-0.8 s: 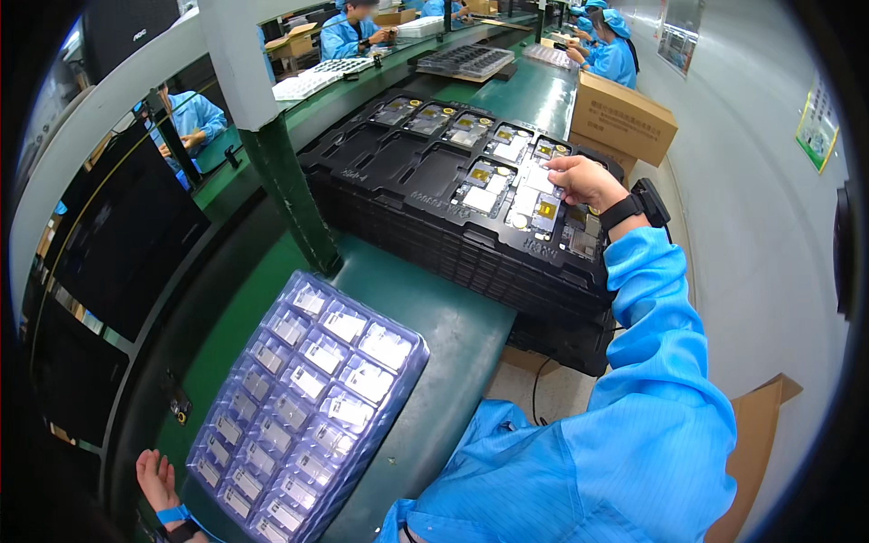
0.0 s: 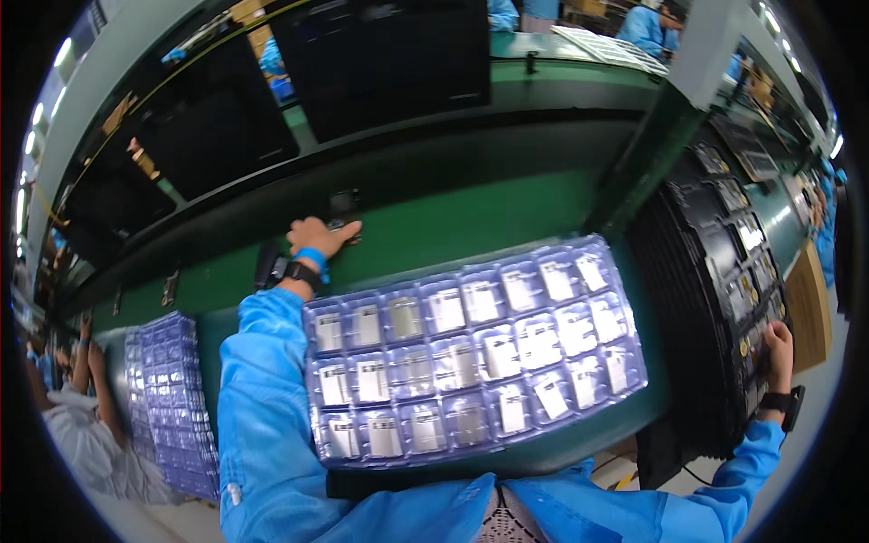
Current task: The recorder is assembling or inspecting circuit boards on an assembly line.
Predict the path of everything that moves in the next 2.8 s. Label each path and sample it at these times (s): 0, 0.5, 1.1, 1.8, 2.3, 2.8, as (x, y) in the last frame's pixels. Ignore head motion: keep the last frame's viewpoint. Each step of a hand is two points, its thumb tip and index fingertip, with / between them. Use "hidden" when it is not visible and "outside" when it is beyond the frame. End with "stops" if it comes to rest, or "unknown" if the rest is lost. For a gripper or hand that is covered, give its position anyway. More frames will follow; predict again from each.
circuit board with yellow ring: (342, 225) (295, 222) (227, 210) (219, 353) (258, 371) (403, 419)
small metal shield cover: (411, 372) (411, 372) (411, 372) (411, 372) (366, 367) (467, 399)
circuit board with yellow ring: (754, 350) (740, 339) (749, 346) stops
left hand: (355, 223)/(317, 236) (289, 213)/(286, 205) (201, 231)/(212, 218) (216, 407)/(207, 365) (240, 416)/(221, 378) (391, 431)/(349, 380)
right hand: (768, 327)/(767, 328) (762, 314)/(761, 318) (772, 334)/(781, 325) (466, 380)/(462, 369) (371, 373)/(369, 344) (485, 395)/(465, 376)

